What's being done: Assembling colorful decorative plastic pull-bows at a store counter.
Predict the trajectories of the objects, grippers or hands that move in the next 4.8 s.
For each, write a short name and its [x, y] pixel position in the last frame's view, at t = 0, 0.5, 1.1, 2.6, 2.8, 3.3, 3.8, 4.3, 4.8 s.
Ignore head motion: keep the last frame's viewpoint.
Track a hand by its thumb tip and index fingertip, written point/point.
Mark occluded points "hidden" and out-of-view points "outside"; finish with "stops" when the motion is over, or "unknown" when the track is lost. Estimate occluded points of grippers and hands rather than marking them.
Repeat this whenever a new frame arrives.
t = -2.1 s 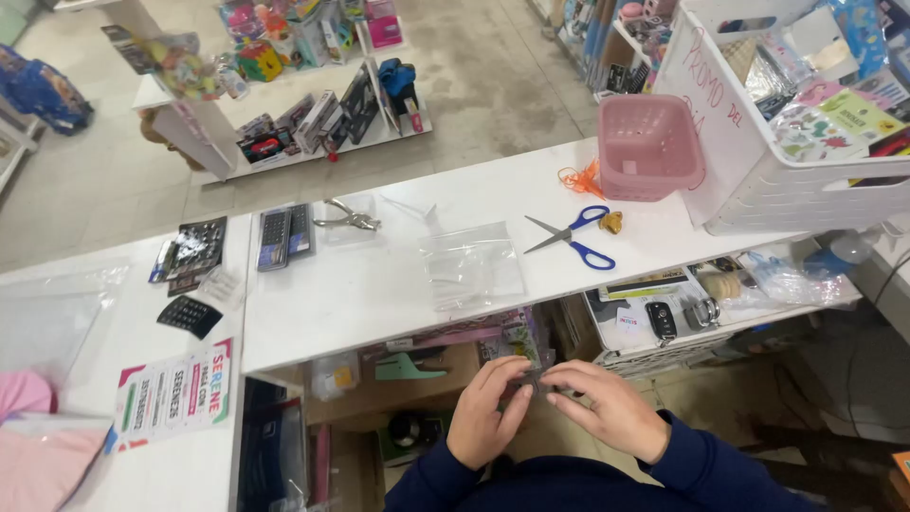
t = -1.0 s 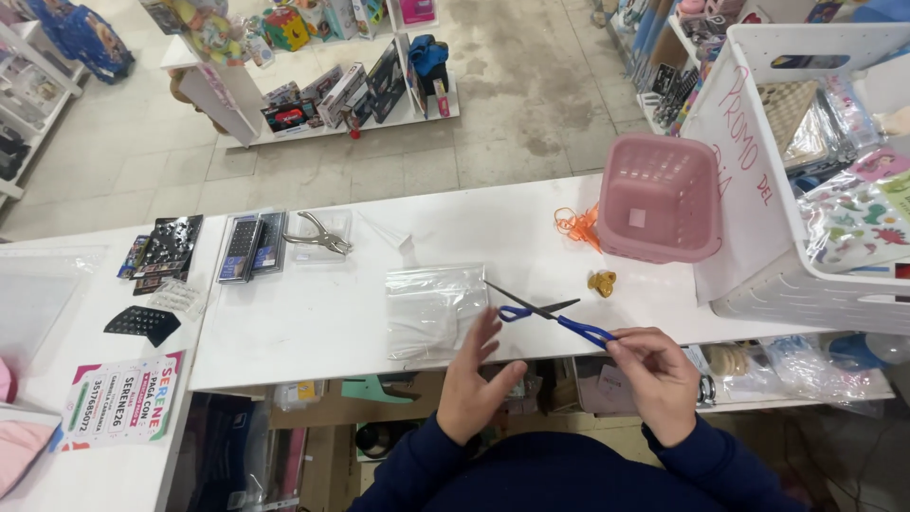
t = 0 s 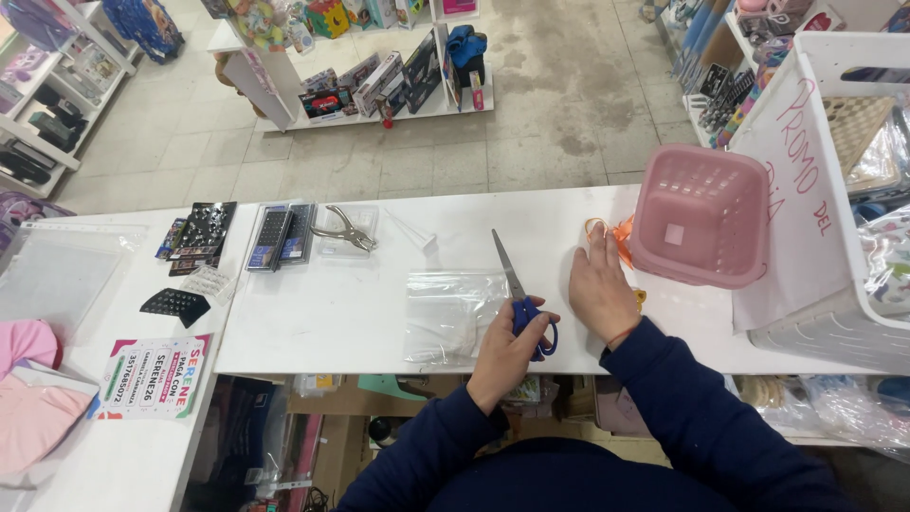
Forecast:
blue-handled scissors: [519, 299] [452, 330] outside outside outside outside outside outside outside
orange pull-bow: [620, 238] [523, 296] [340, 483] outside outside outside stops
left hand: [544, 316]/[542, 305] [472, 345]/[476, 332] outside outside outside outside outside outside outside
right hand: [583, 270]/[587, 251] [553, 296]/[537, 276] [349, 428]/[331, 442] outside outside outside outside outside outside

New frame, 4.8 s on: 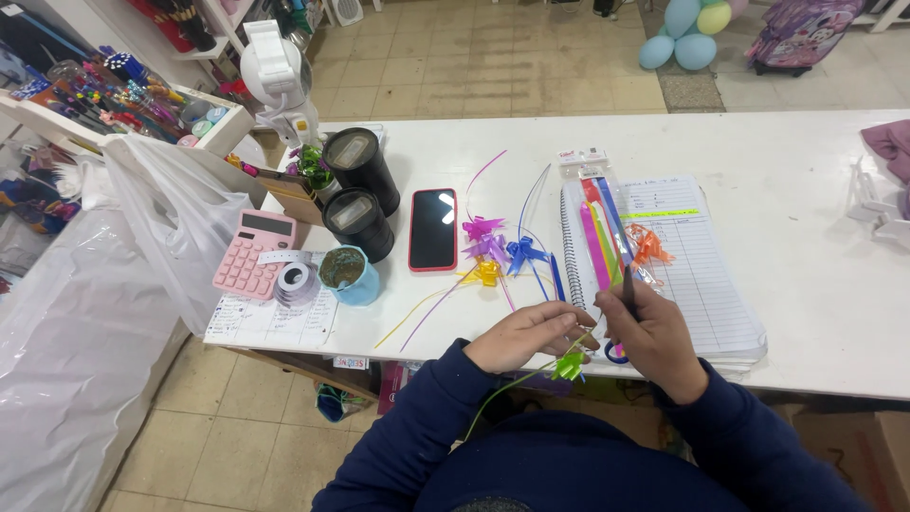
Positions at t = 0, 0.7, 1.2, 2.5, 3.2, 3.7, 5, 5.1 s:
blue-handled scissors: [626, 310] [644, 313] hidden [701, 401] [583, 367] [605, 334] [618, 406] [637, 428]
green pull-bow: [569, 366] [581, 363] [588, 358] [522, 296] [527, 291] [553, 275] [527, 297] [518, 290]
left hand: [569, 321]/[590, 328] [579, 346]/[589, 345] [585, 348]/[586, 342] [513, 289]/[516, 282] [505, 287]/[519, 270] [471, 272]/[495, 249] [527, 304]/[526, 302] [518, 296]/[516, 293]
right hand: [605, 301]/[602, 305] [622, 299]/[616, 305] [593, 338]/[599, 352] [698, 340]/[702, 386] [561, 315]/[549, 365] [593, 293]/[597, 337] [602, 369]/[625, 412] [623, 385]/[649, 431]

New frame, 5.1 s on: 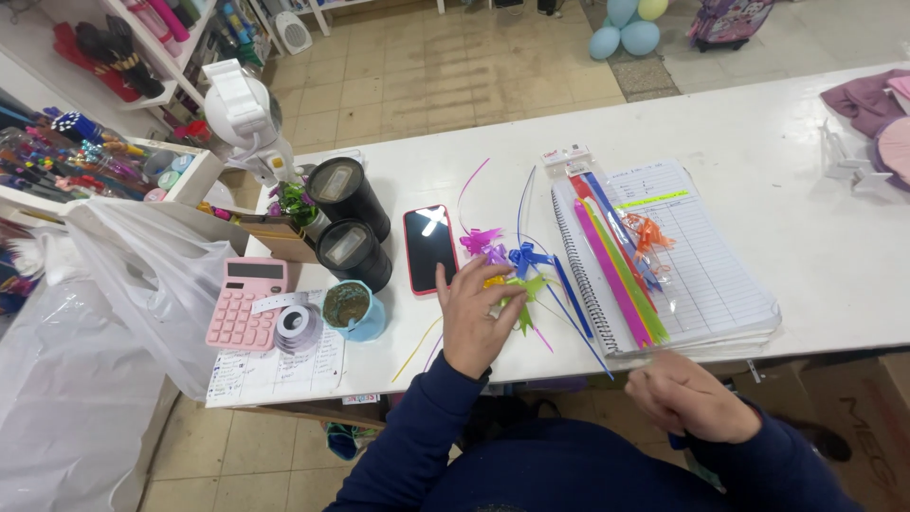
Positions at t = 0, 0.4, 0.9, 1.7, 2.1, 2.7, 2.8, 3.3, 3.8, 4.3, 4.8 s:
blue-handled scissors: [668, 415] [659, 361] [743, 305] [838, 263] [819, 308] [677, 332] [663, 340] [666, 305] [670, 314] [711, 330] [763, 351]
orange pull-bow: [648, 235] [648, 235] [648, 235] [708, 211] [732, 212] stops
green pull-bow: [526, 296] [560, 294] [684, 289] [766, 245] stops
blue pull-bow: [526, 259] [526, 259] [526, 259] [526, 259] [526, 259] [526, 259] [529, 266] [588, 280] [602, 307] [606, 309] [528, 277]
left hand: [525, 301]/[522, 298] [546, 300]/[545, 289] [675, 298]/[677, 279] [693, 219]/[688, 207] [708, 243]/[700, 220] [504, 263]/[497, 260] [510, 249]/[496, 249] [579, 267]/[575, 263] [624, 315]/[620, 305] [614, 310]/[610, 309] [527, 268]/[522, 263]
right hand: [647, 374]/[679, 415] [627, 352]/[625, 353] [702, 301]/[691, 296] [785, 265]/[784, 257] [776, 303]/[756, 300] [673, 282]/[647, 294] [658, 297]/[631, 302] [642, 292]/[635, 291] [635, 290]/[638, 306] [635, 311]/[651, 339] [755, 311]/[765, 348]

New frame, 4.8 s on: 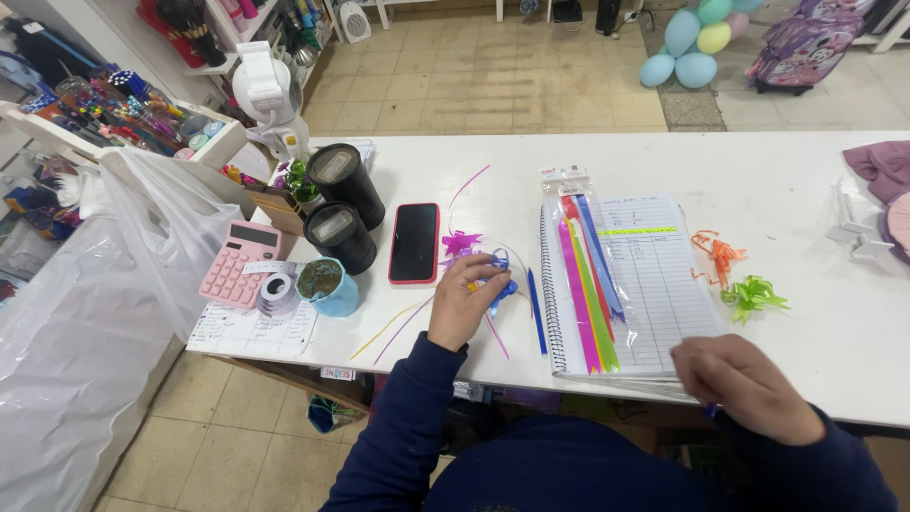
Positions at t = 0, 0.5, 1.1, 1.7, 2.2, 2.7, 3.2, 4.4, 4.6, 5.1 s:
blue-handled scissors: [710, 398] [626, 354] [603, 358] [623, 362] [630, 371] [638, 380] [646, 389] [801, 313] [782, 289] [736, 294]
blue pull-bow: [498, 286] [542, 304] [553, 301] [565, 308] [589, 326] [584, 310] [555, 288] [747, 269] [729, 255] [746, 267]
left hand: [503, 277]/[502, 273] [537, 295]/[545, 287] [534, 308]/[533, 295] [570, 328]/[574, 308] [583, 344]/[586, 331] [582, 339]/[579, 332] [564, 315]/[559, 310] [722, 300]/[722, 287] [738, 313]/[727, 294] [688, 331]/[683, 316]
right hand: [706, 357]/[715, 396] [592, 350]/[598, 354] [601, 299]/[577, 326] [599, 326]/[591, 347] [603, 333]/[594, 351] [592, 334]/[594, 340] [625, 359]/[647, 395] [770, 287]/[771, 285] [750, 254]/[746, 261] [708, 278]/[695, 265]

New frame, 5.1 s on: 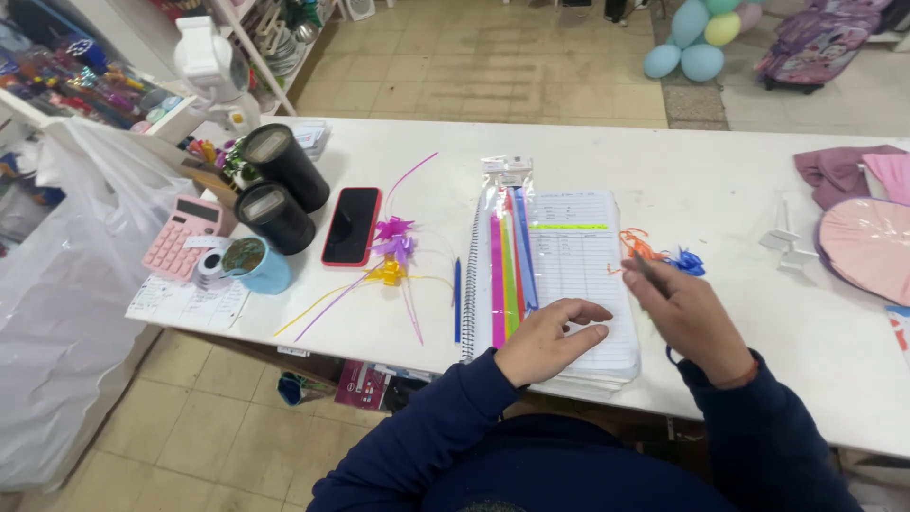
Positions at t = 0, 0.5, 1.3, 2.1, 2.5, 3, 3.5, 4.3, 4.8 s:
blue-handled scissors: [658, 296] [508, 329] [481, 334] hidden hidden [543, 337] [536, 345] [534, 348] [538, 360]
magenta pull-bow: [394, 229] [394, 229] [408, 211] [453, 335] [468, 313] [466, 288] [468, 298] [465, 296] [446, 293]
left hand: [602, 330]/[606, 315] [450, 308]/[450, 304] [410, 206]/[410, 211] [473, 320]/[477, 312] [457, 278]/[503, 297] [483, 300]/[493, 290] [494, 318]/[500, 309] [492, 312]/[503, 309] [477, 303]/[479, 294]
right hand: [631, 278]/[626, 265] [477, 314]/[472, 311] [456, 319]/[461, 318] [489, 310]/[498, 325] [507, 291]/[521, 313] [523, 298]/[522, 323] [511, 302]/[515, 331] [514, 302]/[517, 337] [546, 308]/[552, 358]

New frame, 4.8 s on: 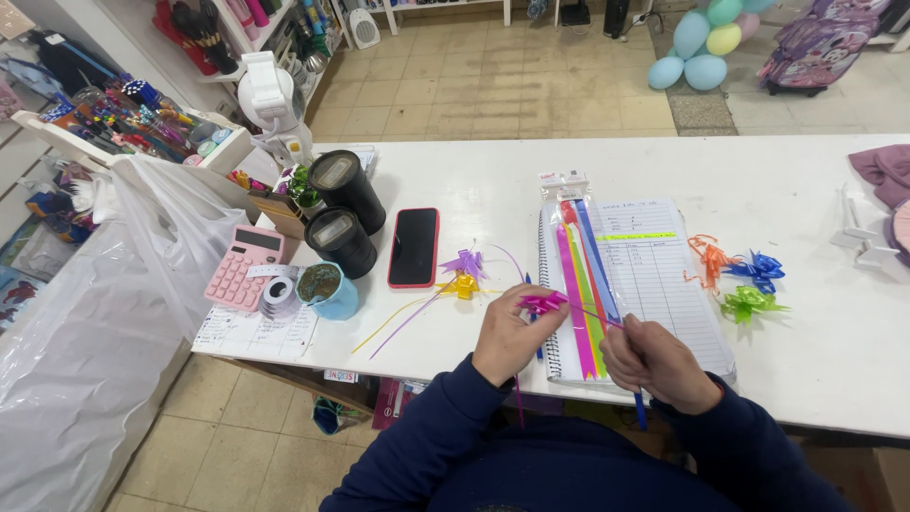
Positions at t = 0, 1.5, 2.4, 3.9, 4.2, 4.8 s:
blue-handled scissors: [631, 367] [592, 335] [641, 326] hidden [634, 327] [623, 339]
magenta pull-bow: [542, 303] [532, 279] [567, 323] stops
left hand: [565, 312]/[561, 303] [528, 273]/[542, 267] [576, 323]/[576, 314] [585, 346]/[579, 338] [579, 337]/[575, 330] [576, 330]/[572, 323]
right hand: [635, 313]/[645, 364] [557, 322]/[557, 323] [607, 328]/[607, 330] [597, 333]/[604, 347] [607, 320]/[615, 327] [584, 327]/[587, 331]

